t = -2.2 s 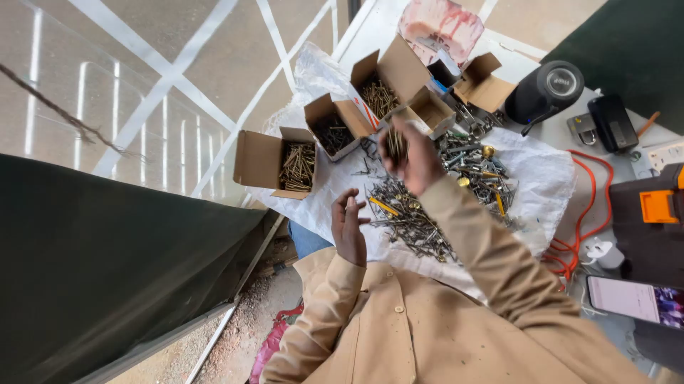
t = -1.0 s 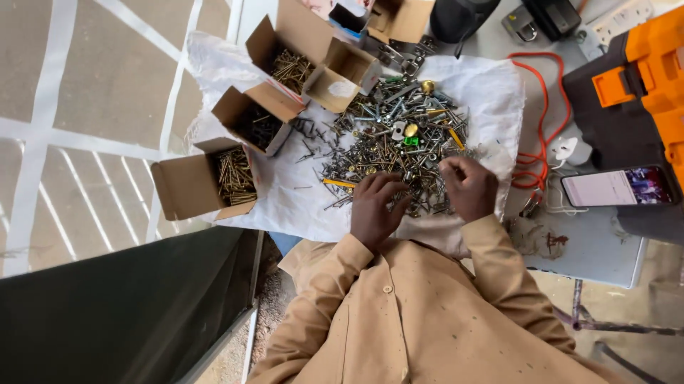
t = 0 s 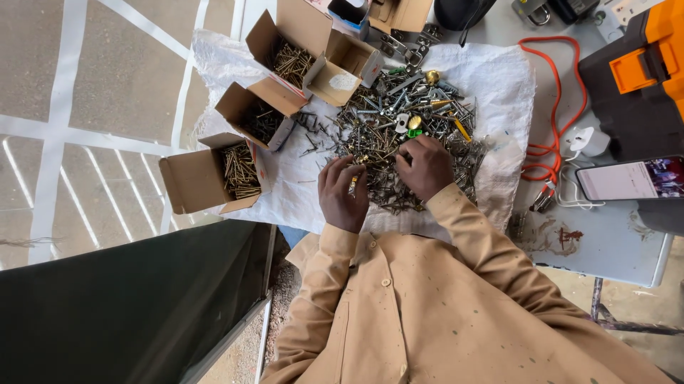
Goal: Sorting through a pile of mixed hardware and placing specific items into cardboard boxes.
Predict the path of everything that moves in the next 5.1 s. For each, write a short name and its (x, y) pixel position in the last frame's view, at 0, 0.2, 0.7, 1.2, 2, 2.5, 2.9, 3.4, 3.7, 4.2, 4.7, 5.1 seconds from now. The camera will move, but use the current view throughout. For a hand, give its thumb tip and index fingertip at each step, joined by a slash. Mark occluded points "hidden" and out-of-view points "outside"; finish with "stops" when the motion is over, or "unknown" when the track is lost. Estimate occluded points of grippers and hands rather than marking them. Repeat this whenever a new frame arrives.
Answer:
bunch of brass screws: (354, 185) (354, 188) (381, 182) (378, 199) (373, 187) (376, 187) (375, 189) (362, 188) stops
left hand: (366, 171)/(363, 167) (369, 176)/(367, 171) (385, 182)/(379, 175) (378, 197)/(376, 194) (377, 189)/(372, 183) (378, 192)/(376, 185) (377, 189)/(375, 184) (357, 184)/(364, 177) stops
right hand: (399, 154)/(403, 153) (397, 158)/(400, 156) (381, 182)/(384, 177) (376, 203)/(378, 196) (386, 187)/(385, 184) (386, 192)/(386, 182) (375, 198)/(373, 196) (390, 194)/(393, 202) (443, 187)/(446, 187) (430, 185)/(440, 178) (436, 186)/(441, 185) (417, 179)/(420, 184)

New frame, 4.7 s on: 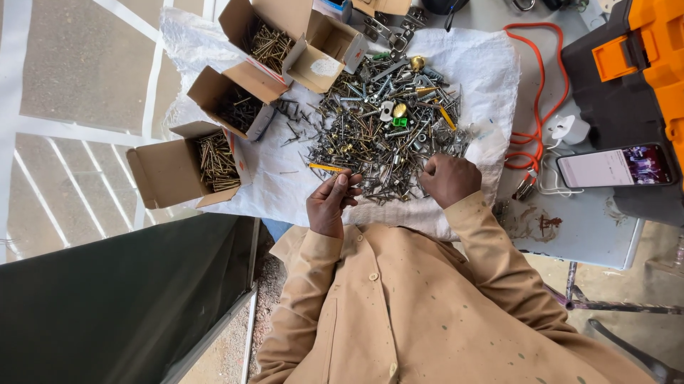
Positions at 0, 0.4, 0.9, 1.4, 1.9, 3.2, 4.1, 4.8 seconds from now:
bunch of brass screws: (346, 181) (346, 181) (368, 191) (370, 198) (358, 187) (349, 190) (352, 193) (337, 195)
left hand: (344, 177)/(347, 170) (345, 177)/(349, 171) (367, 178)/(372, 177) (377, 193)/(379, 193) (356, 181)/(364, 177) (340, 174)/(357, 177) (339, 177)/(358, 176) (326, 175)/(337, 182)
right hand: (422, 174)/(426, 173) (403, 168)/(406, 172) (388, 192)/(392, 189) (394, 169)/(391, 165) (408, 184)/(409, 171) (416, 151)/(415, 149) (371, 188)/(368, 179) (407, 159)/(399, 150)

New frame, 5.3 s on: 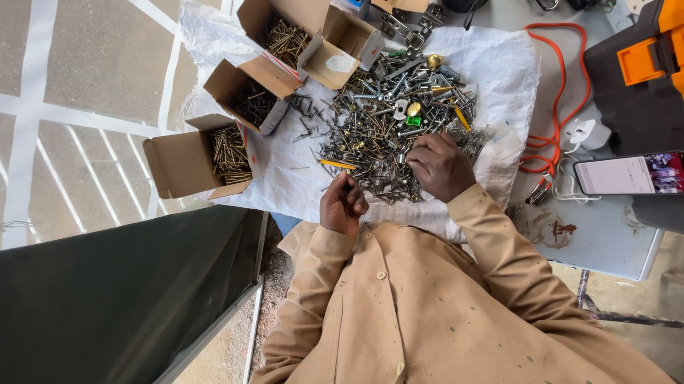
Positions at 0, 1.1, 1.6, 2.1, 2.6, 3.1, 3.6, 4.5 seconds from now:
left hand: (342, 172)/(352, 182) (349, 173)/(364, 180) (354, 174)/(365, 184) (350, 174)/(362, 184) (338, 174)/(366, 172) (336, 176)/(358, 179) (331, 176)/(350, 183) (337, 173)/(352, 187)
right hand: (411, 162)/(410, 159) (396, 177)/(393, 168) (390, 170)/(398, 164) (398, 159)/(395, 160) (379, 175)/(372, 171) (384, 161)/(384, 156) (378, 167)/(376, 163) (418, 138)/(417, 134)

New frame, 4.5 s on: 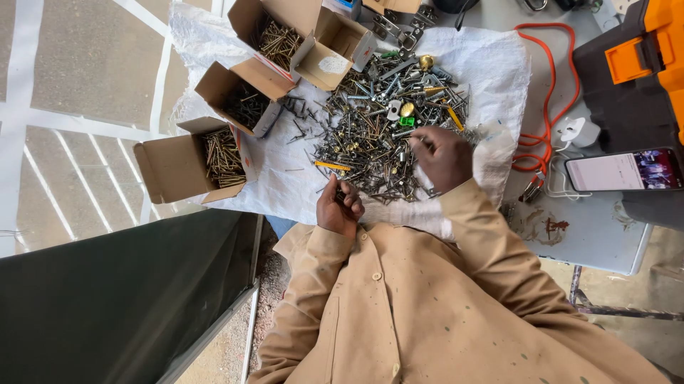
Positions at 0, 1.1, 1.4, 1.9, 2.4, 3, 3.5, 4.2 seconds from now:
left hand: (332, 175)/(348, 189) (331, 176)/(343, 193) (336, 175)/(347, 193) (355, 177)/(354, 184) (375, 183)/(366, 175) (313, 180)/(343, 187) (367, 187)/(357, 177) (319, 180)/(336, 191)
right hand: (412, 139)/(411, 135) (369, 141)/(370, 140) (386, 151)/(384, 144) (384, 167)/(381, 166) (370, 181)/(365, 178) (368, 181)/(365, 176) (360, 184)/(360, 180) (371, 181)/(371, 176)

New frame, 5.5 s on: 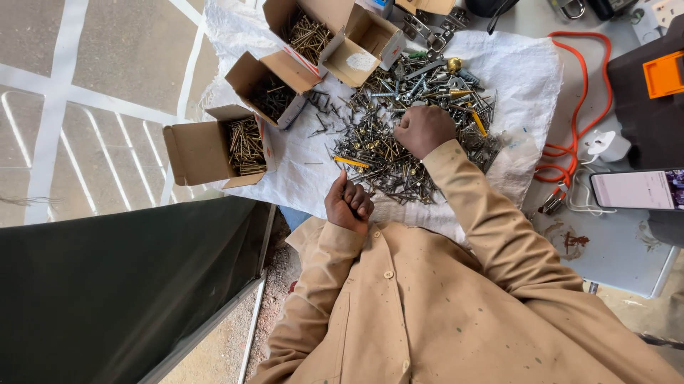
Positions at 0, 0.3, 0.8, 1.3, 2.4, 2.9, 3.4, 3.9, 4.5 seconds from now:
left hand: (342, 171)/(346, 199) (346, 170)/(350, 197) (388, 175)/(379, 165) (383, 174)/(374, 167) (335, 170)/(367, 167) (329, 173)/(350, 188) (333, 171)/(346, 193) (338, 169)/(349, 190) (340, 168)/(351, 189)
right hand: (398, 128)/(404, 140) (408, 132)/(406, 137) (400, 163)/(396, 158) (382, 178)/(380, 175) (373, 181)/(368, 178) (379, 181)/(377, 181) (396, 152)/(398, 147) (424, 153)/(424, 150) (407, 164)/(409, 159)

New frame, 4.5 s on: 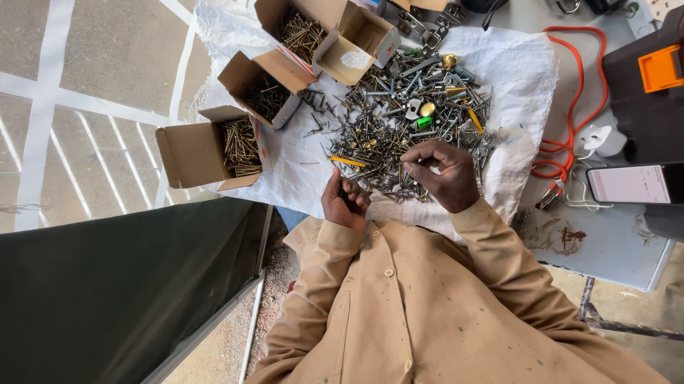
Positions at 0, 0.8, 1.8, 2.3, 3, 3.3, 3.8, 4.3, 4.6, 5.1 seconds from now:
bunch of brass screws: (346, 194) (364, 191) (357, 174) (364, 177) (365, 163) (364, 167) (351, 148) hidden hidden hidden
left hand: (336, 168)/(347, 189) (358, 168)/(368, 178) (363, 165)/(369, 157) (353, 163)/(367, 167) (365, 155)/(377, 170) (374, 162)/(370, 157) (301, 186)/(314, 180) (296, 193)/(319, 198) (315, 189)/(335, 196) (364, 190)/(353, 201)
right hand: (403, 164)/(405, 159) (369, 185)/(369, 180) (360, 189)/(368, 188) (360, 186)/(367, 186) (351, 164)/(342, 169) (362, 167)/(352, 169) (349, 126)/(333, 135) (263, 12)/outside (330, 55)/(328, 47) (444, 178)/(447, 175)

